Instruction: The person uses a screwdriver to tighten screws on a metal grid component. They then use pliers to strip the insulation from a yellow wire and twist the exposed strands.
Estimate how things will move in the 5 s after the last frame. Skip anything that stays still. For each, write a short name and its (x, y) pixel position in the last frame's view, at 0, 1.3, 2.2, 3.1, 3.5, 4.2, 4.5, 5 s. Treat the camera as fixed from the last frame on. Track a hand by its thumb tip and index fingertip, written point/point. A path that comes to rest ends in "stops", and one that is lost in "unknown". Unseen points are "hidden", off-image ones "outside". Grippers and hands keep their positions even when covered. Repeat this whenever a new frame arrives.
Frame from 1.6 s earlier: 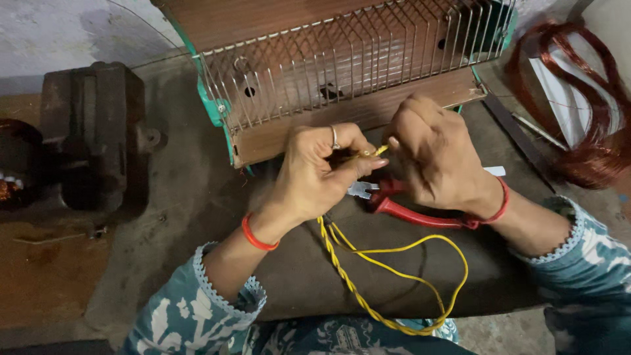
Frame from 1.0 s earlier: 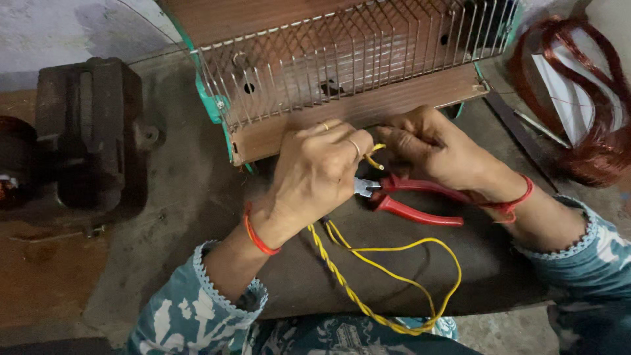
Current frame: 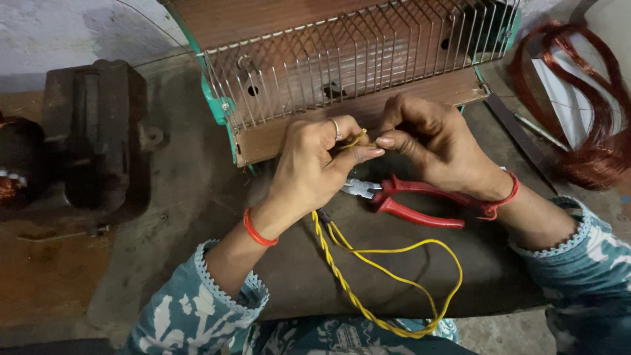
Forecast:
yellow twisted wire: (334, 266) (334, 270) (336, 263) (338, 264) (346, 262) stops
red-handled cutting pliers: (399, 198) (399, 198) (388, 185) (434, 137) (398, 137) (378, 151) (374, 163) (375, 165)
left hand: (372, 147)/(358, 148) (369, 146)/(377, 149) (350, 122)/(355, 117) (341, 129)/(337, 126) (350, 129)/(348, 123) (345, 140)/(346, 126) (339, 143)/(344, 124) (337, 146)/(342, 122)
right hand: (382, 142)/(386, 140) (388, 137)/(385, 131) (382, 198)/(375, 142) (465, 176)/(434, 149) (424, 171)/(420, 165) (418, 179)/(407, 175) (420, 188)/(399, 183) (408, 187)/(392, 187)

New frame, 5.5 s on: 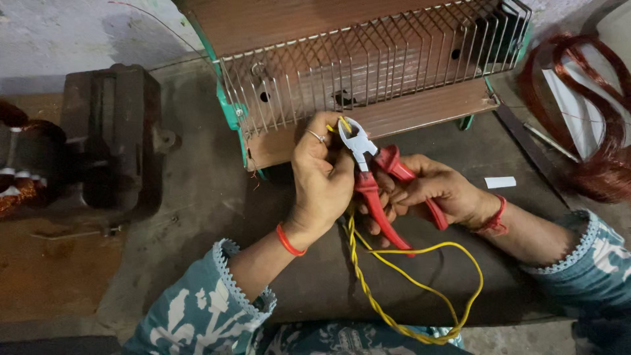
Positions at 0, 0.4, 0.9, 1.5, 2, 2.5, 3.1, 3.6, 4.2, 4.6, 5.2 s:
red-handled cutting pliers: (380, 173) (378, 172) (377, 176) (380, 177) (382, 173) (428, 158) (456, 155) (431, 173) (423, 156) (423, 156) hidden
left hand: (347, 149)/(355, 130) (349, 145)/(353, 132) (348, 147)/(355, 131) (354, 146)/(357, 132) (347, 150)/(356, 134) (362, 142)/(361, 131) (362, 146)/(372, 140) (383, 152)/(373, 149) (385, 153)/(381, 157) (390, 151)/(385, 149) (383, 146)/(379, 140)
right hand: (403, 198)/(385, 193) (401, 198)/(365, 192) (384, 204)/(360, 208) (377, 197)/(369, 211) (399, 202)/(370, 195) (455, 185)/(426, 178) (486, 176)/(459, 161) (426, 190)/(419, 170) (421, 146)/(412, 117) (404, 125)/(400, 134) (405, 128)/(393, 130)

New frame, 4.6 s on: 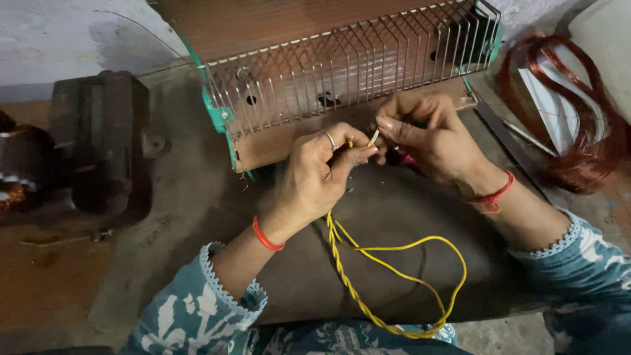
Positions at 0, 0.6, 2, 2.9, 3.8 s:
left hand: (369, 149)/(364, 147) (363, 144)/(359, 138) (360, 144)/(357, 137) (357, 145)/(356, 138) (352, 138)/(346, 131)
right hand: (383, 122)/(379, 132) (383, 125)/(372, 127) (380, 134)/(372, 129) (382, 134)/(376, 133) (424, 185)/(420, 126)

